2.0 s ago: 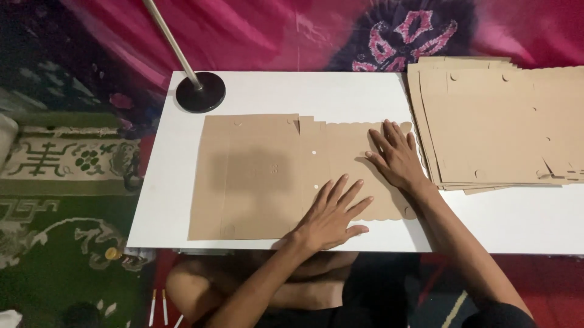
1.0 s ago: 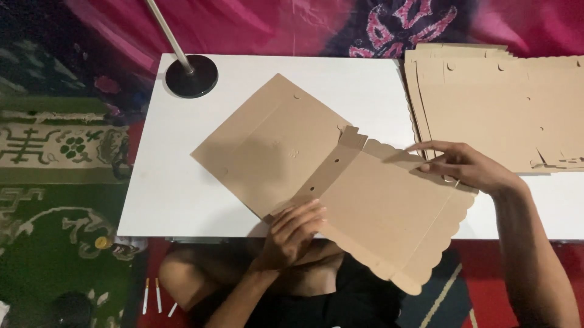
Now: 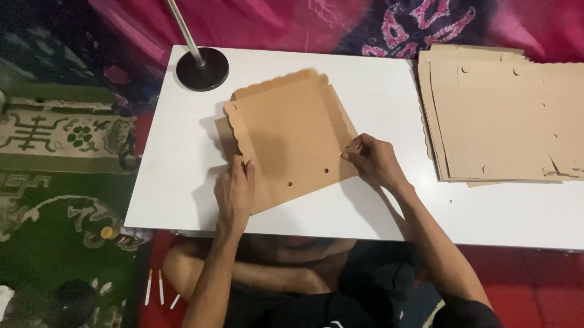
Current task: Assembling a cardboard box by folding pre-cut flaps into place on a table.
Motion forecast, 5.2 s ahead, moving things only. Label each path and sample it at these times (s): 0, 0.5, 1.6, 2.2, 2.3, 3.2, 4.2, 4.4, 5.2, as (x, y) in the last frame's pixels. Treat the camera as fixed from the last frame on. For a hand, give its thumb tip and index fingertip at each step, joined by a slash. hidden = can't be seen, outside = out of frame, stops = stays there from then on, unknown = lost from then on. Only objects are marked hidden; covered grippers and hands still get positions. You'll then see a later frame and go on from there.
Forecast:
scalloped brown cardboard box blank: (290, 141) (295, 141) (304, 154) stops
left hand: (251, 162)/(245, 167) (289, 195)/(281, 189) (273, 216)/(275, 210) (273, 217)/(277, 208) (272, 216)/(276, 208) (275, 216)/(273, 207) stops
right hand: (346, 158)/(351, 152) (312, 183)/(314, 169) (281, 221)/(296, 198) (349, 200)/(367, 186) (352, 202)/(369, 189) (280, 221)/(286, 204) (348, 195)/(351, 186) (299, 215)/(304, 202) (300, 217)/(311, 198)

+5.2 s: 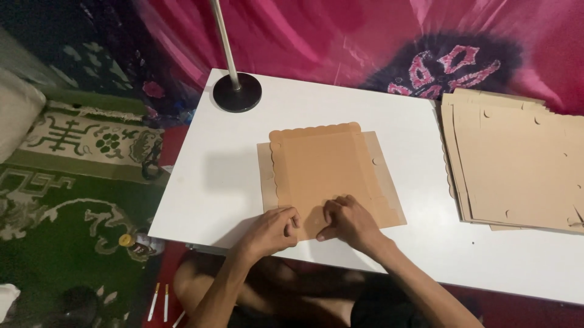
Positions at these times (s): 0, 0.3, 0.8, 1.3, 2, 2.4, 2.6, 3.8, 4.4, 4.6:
right hand: (318, 241)/(330, 223) (369, 232)/(385, 221) (326, 247)/(333, 233) (298, 246)/(308, 229) (371, 229)/(388, 220) (354, 228)/(361, 221) (313, 240)/(319, 228) (327, 239)/(343, 223) (374, 228)/(389, 219) (351, 226)/(358, 218)

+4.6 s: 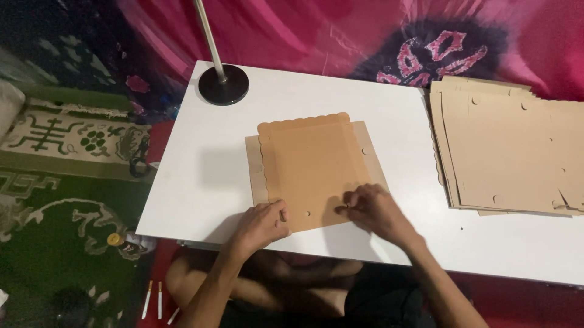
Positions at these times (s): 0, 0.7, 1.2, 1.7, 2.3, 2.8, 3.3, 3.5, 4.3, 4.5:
left hand: (282, 230)/(282, 222) (287, 234)/(284, 225) (282, 235)/(284, 226) (287, 235)/(286, 225) (284, 234)/(285, 224) (282, 235)/(285, 226) (282, 232)/(280, 222) (290, 241)/(284, 222) (282, 237)/(284, 224) (281, 234)/(283, 224)
right hand: (344, 217)/(351, 208) (298, 236)/(309, 220) (367, 219)/(382, 207) (319, 230)/(331, 219) (302, 236)/(315, 219) (371, 219)/(384, 212) (328, 225)/(332, 214) (293, 234)/(302, 218) (311, 234)/(327, 216) (352, 222)/(370, 209)

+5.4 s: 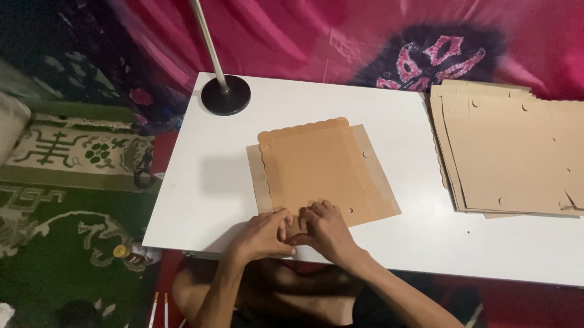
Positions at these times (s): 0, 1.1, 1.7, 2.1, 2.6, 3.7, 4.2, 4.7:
left hand: (291, 253)/(289, 230) (289, 239)/(287, 229) (294, 246)/(286, 227) (285, 239)/(286, 230) (284, 239)/(284, 229) (365, 225)/(340, 184) (286, 236)/(247, 198) (297, 232)/(277, 193)
right hand: (292, 243)/(303, 227) (367, 217)/(385, 208) (290, 240)/(305, 224) (325, 236)/(349, 216) (364, 219)/(385, 210) (350, 205)/(366, 177) (347, 212)/(365, 181) (347, 209)/(365, 171)

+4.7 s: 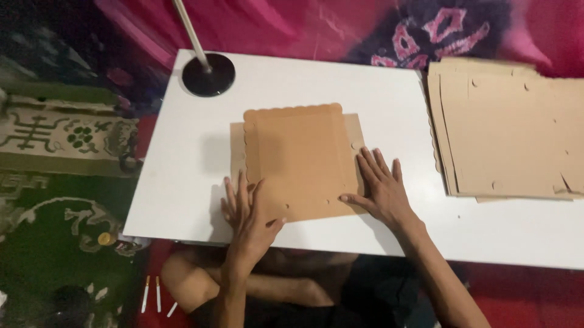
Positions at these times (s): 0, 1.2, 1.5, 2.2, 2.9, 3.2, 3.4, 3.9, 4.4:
left hand: (287, 221)/(264, 181) (284, 220)/(236, 181) (267, 224)/(224, 186) (354, 209)/(327, 168) (360, 208)/(323, 164) (346, 210)/(311, 167) (305, 213)/(262, 175) (264, 217)/(224, 178) (362, 209)/(331, 166)
right hand: (338, 195)/(357, 155) (340, 198)/(358, 152) (338, 200)/(358, 154) (340, 184)/(350, 149) stops

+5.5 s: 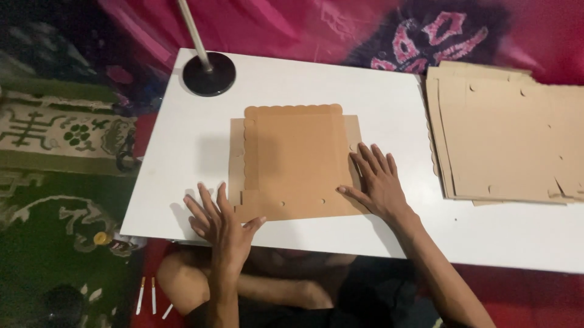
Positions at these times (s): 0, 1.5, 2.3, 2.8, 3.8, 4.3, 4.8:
left hand: (266, 222)/(223, 186) (258, 215)/(217, 183) (362, 213)/(334, 169) (313, 212)/(277, 172) (256, 214)/(216, 182) (331, 212)/(308, 171) (335, 218)/(308, 173)
right hand: (338, 191)/(353, 153) (338, 187)/(352, 153) (339, 189)/(350, 154) (337, 189)/(348, 154) (327, 172)/(337, 140) stops

